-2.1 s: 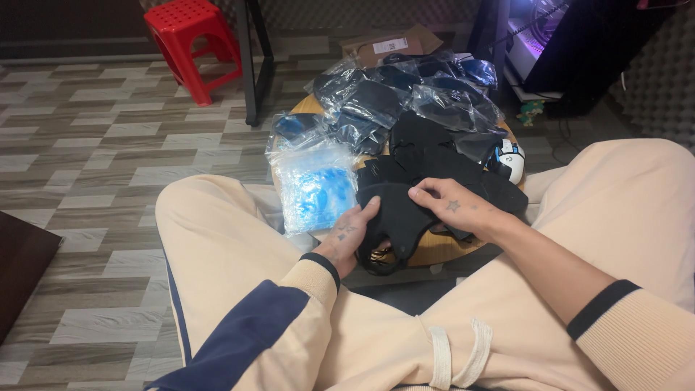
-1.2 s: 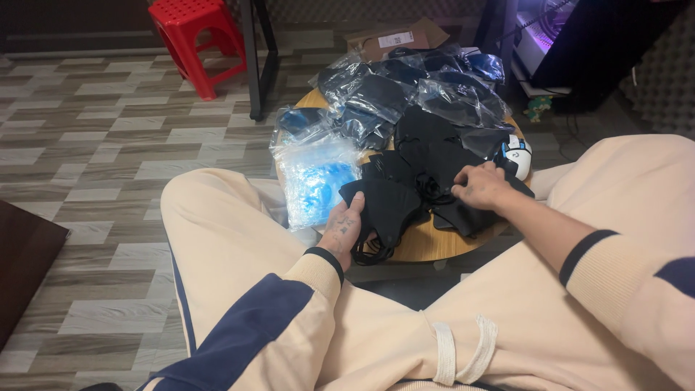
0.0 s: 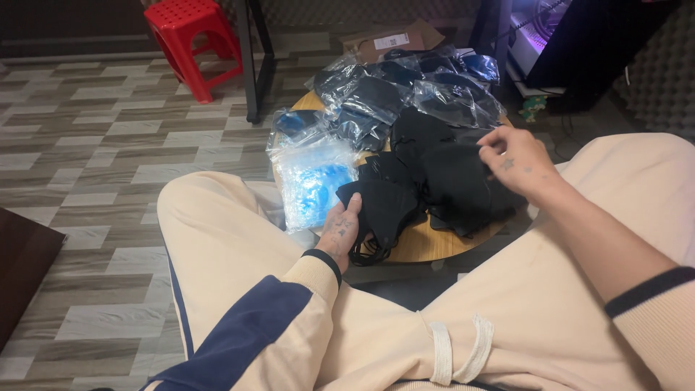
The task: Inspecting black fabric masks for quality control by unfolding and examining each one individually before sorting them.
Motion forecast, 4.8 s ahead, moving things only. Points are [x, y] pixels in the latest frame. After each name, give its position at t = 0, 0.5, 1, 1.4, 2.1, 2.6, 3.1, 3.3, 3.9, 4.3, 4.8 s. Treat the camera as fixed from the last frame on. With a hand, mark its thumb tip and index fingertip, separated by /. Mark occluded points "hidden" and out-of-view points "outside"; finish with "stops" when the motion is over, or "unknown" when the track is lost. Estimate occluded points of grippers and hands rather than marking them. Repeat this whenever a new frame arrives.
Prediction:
stack of black fabric masks: [382, 212] [383, 225] [392, 221] [394, 218] [396, 213] [378, 213] stops
black fabric mask: [458, 176] [390, 211] [399, 208] [397, 209] [398, 204] [379, 209] [378, 211] [376, 212] [376, 210] stops
black fabric mask: hidden hidden hidden [489, 180] [489, 180] [489, 180] [489, 180] [445, 188] [406, 160] [416, 156] [435, 147]
left hand: [360, 189]/[351, 196] [385, 185]/[369, 192] [384, 177]/[376, 195] [376, 179]/[371, 199] [360, 163]/[389, 169] [354, 195]/[349, 204] [353, 196]/[344, 205] [352, 196]/[342, 205] [356, 195]/[346, 204] [354, 196]/[345, 204] [351, 192]/[350, 198]
right hand: [486, 152]/[483, 146] [419, 196]/[415, 192] [428, 200]/[431, 197] [420, 195]/[424, 194] [415, 188]/[410, 205] [433, 195]/[436, 194] [446, 182]/[449, 176] [433, 178]/[433, 173] [445, 158]/[447, 151] [459, 151]/[459, 148] [475, 143]/[474, 149]

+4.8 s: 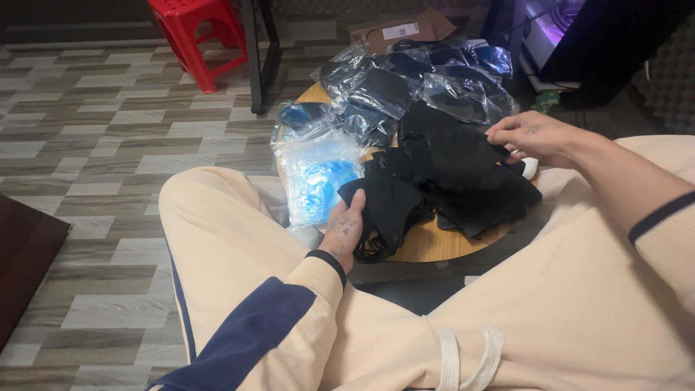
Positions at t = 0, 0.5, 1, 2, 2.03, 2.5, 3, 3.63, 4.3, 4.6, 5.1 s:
stack of black fabric masks: [386, 209] [393, 220] [403, 217] [404, 211] [404, 210] [388, 212] [391, 211] [391, 211] [378, 200] [389, 219] [399, 215]
black fabric mask: [465, 159] [411, 213] [421, 215] [414, 209] [415, 207] [392, 212] [387, 209] [389, 211] [386, 201] hidden hidden
black fabric mask: hidden hidden hidden [512, 193] [512, 193] [512, 193] [473, 200] [441, 168] [481, 187] hidden hidden
left hand: [358, 188]/[356, 194] [393, 174]/[382, 180] [393, 163]/[387, 184] [381, 162]/[397, 170] [392, 164]/[400, 174] [370, 191]/[362, 200] [369, 190]/[363, 200] [368, 192]/[362, 203] [354, 188]/[347, 194] [383, 173]/[374, 183] [380, 166]/[382, 182]
right hand: [487, 140]/[486, 146] [427, 188]/[429, 187] [433, 191]/[438, 188] [421, 184]/[417, 195] [422, 184]/[417, 194] [438, 180]/[441, 178] [445, 182]/[443, 175] [468, 159]/[467, 151] [475, 157]/[472, 160] [429, 184]/[425, 183] [429, 185]/[433, 183]

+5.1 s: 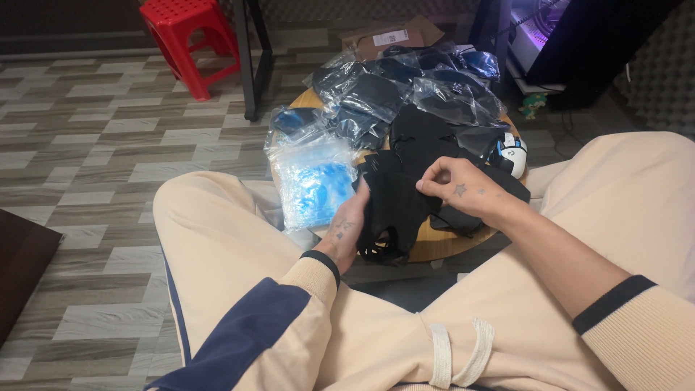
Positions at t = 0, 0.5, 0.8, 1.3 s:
stack of black fabric masks: [389, 217] [394, 213] [406, 198] [423, 194]
left hand: [369, 169]/[372, 185] [384, 172]/[370, 183] [381, 186]/[374, 184] [308, 185]/[294, 182]

